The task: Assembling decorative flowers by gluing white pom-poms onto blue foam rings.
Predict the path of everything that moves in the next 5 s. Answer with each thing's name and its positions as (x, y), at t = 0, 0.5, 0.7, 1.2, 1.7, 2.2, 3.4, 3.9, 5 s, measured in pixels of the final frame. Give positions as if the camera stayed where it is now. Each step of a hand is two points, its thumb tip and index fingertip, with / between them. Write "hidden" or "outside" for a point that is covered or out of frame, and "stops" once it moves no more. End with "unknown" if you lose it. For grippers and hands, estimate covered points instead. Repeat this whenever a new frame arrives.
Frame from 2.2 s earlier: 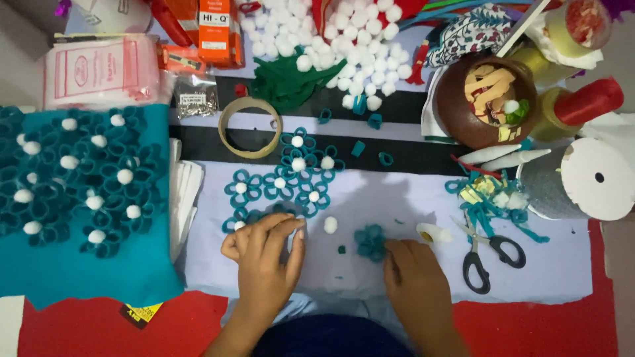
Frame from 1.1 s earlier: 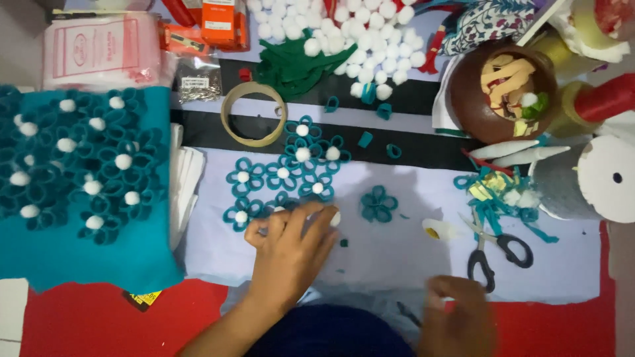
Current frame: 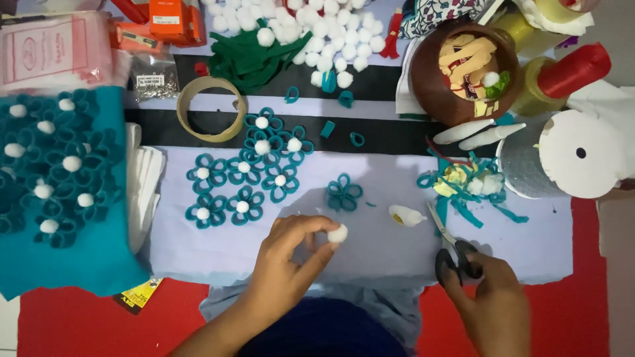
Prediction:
black-handled scissors: (451, 248) (462, 241) (488, 257) (373, 315) (367, 292) (370, 285) (360, 281) (355, 273) (364, 274)
white pom-pom: (337, 234) (332, 234) (334, 236) (356, 248) (357, 254) (352, 247) (341, 241) (342, 236) (330, 236)
left hand: (335, 252)/(335, 227) (329, 254)/(330, 228) (332, 255)/(333, 230) (346, 265)/(344, 243) (351, 266)/(345, 253) (342, 262)/(341, 248) (329, 246)/(336, 237) (329, 245)/(333, 237) (328, 245)/(335, 224)
right hand: (446, 277)/(470, 266) (459, 268)/(480, 255) (442, 263)/(504, 251) (370, 320)/(352, 316) (372, 330)/(339, 286) (366, 323)/(367, 307) (350, 298)/(353, 303) (346, 284)/(357, 308) (401, 269)/(349, 316)

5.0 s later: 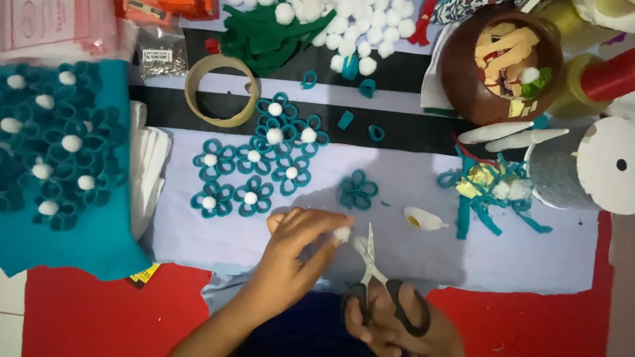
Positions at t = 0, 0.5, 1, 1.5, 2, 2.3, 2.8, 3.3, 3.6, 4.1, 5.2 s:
black-handled scissors: (375, 278) (386, 266) (416, 312) (484, 230) (476, 225) stops
white pom-pom: (342, 235) (333, 232) (309, 214) (315, 225) (361, 254) (370, 263) (382, 261) (378, 261) (374, 258) (374, 254) (387, 257)
small white glue bottle: (424, 218) (424, 218) (424, 218) (424, 218) (424, 218) (424, 218) (424, 218) (424, 218) (424, 218) (429, 219) (431, 282)
white pom-pom offcut: hidden (369, 233) (336, 215) (303, 199) stops
left hand: (340, 246)/(348, 224) (337, 248)/(348, 219) (314, 228)/(313, 201) (319, 241)/(318, 218) (357, 266)/(351, 245) (361, 273)/(360, 256) (366, 268)/(364, 261) (366, 271)/(374, 252) (362, 262)/(367, 250) (360, 257)/(368, 243) (374, 267)/(386, 247)
right hand: (415, 275)/(356, 317) (433, 258)/(387, 309) (427, 293)/(415, 293) (479, 262)/(506, 238) (467, 288)/(468, 279) (425, 291)/(440, 277) (377, 289)/(391, 254) (377, 280)/(389, 261) (378, 281)/(401, 255) (408, 223)/(430, 205) (388, 267)/(397, 251)

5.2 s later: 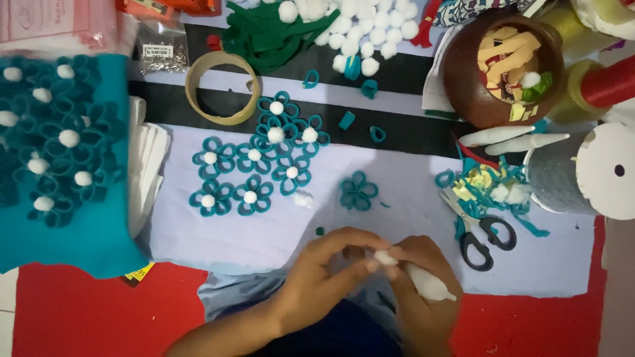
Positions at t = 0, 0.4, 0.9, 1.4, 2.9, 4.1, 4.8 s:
white pom-pom: (385, 258) (380, 257) (369, 238) (372, 230) (379, 241) (378, 245) (378, 247)
small white glue bottle: (429, 283) (427, 286) (459, 262) (480, 229) (492, 241) (485, 251) (477, 253)
left hand: (373, 268)/(384, 248) (367, 262)/(382, 247) (363, 254)/(366, 229) (363, 246)/(375, 219) (367, 256)/(380, 228) (366, 259)/(376, 235) (367, 261)/(377, 236)
right hand: (386, 268)/(394, 252) (385, 272)/(393, 260) (442, 276)/(458, 248) (498, 237)/(487, 213) (522, 243)/(524, 226) (510, 247)/(521, 237) (494, 261)/(509, 237)

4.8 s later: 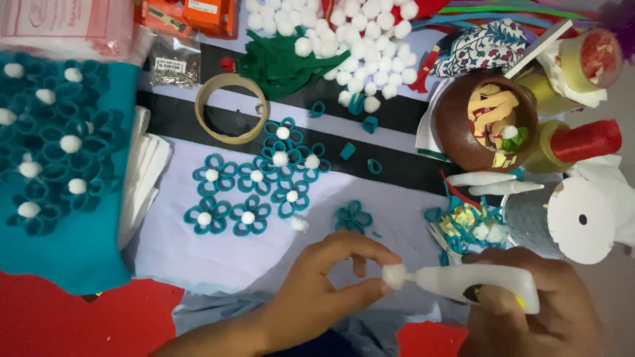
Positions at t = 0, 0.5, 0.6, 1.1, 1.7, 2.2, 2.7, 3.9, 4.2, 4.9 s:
white pom-pom: (393, 277) (394, 278) (394, 280) (393, 278) (386, 273) (348, 224) hidden hidden hidden hidden
small white glue bottle: (476, 286) (492, 300) (491, 295) (489, 294) (504, 279) (455, 242) (442, 248) stops
left hand: (383, 290)/(392, 266) (382, 293)/(394, 269) (379, 293)/(394, 269) (383, 290)/(396, 268) (379, 283)/(384, 261) (337, 234)/(349, 218) (346, 230)/(353, 224) (356, 227)/(358, 223) (354, 227)/(357, 221) (358, 222)/(363, 221)
right hand: (491, 293)/(503, 272) (496, 311)/(491, 293) (505, 303)/(512, 282) (502, 295)/(509, 275) (531, 283)/(522, 262) (476, 247)/(449, 230) (458, 249)/(437, 243) stops

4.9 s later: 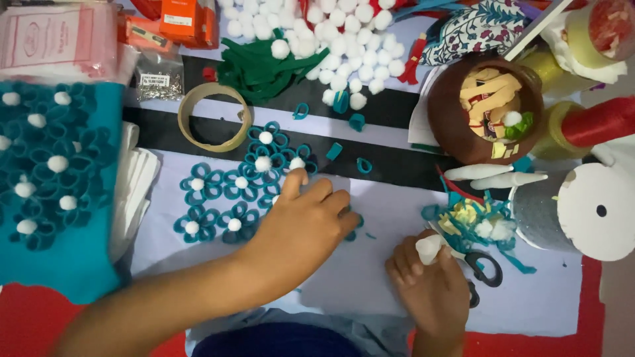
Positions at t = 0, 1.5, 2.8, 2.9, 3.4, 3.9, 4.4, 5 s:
teal loop flower: (351, 223) (351, 223) (351, 223) (351, 223) (344, 212) (201, 165) (215, 193) (215, 193)
white pom-pom: hidden (345, 221) (345, 220) (345, 220) (346, 216) (198, 163) (215, 191) (215, 191)
small white glue bottle: (429, 248) (436, 239) (431, 238) (432, 236) (430, 235) (431, 232) (426, 236) (428, 247)
left hand: (336, 222)/(343, 221) (344, 228)/(345, 214) (332, 229)/(343, 209) (326, 228)/(328, 211) (325, 239)/(333, 225) (188, 202)/(173, 196) (182, 225)/(181, 214) (187, 224)/(174, 206)
right hand: (446, 245)/(422, 244) (444, 250)/(422, 232) (434, 249)/(417, 233) (434, 250)/(417, 233) (434, 250)/(416, 233) (434, 246)/(417, 229) (431, 246)/(414, 231) (428, 257)/(411, 242)

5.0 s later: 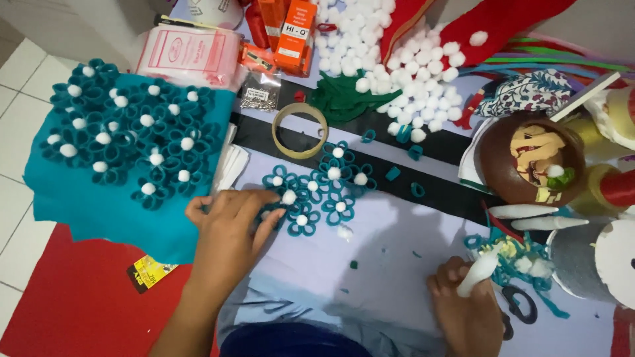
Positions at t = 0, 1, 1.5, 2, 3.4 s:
small white glue bottle: (478, 272) (486, 197) (475, 192) stops
left hand: (281, 215)/(274, 199) (327, 261)/(327, 248) (331, 261)/(330, 246) (329, 259)/(331, 242) (331, 260)/(336, 258)
right hand: (477, 281)/(460, 268) (471, 206)/(483, 198) (463, 205)/(494, 184) (512, 215)/(512, 201) (462, 7)/(467, 14)

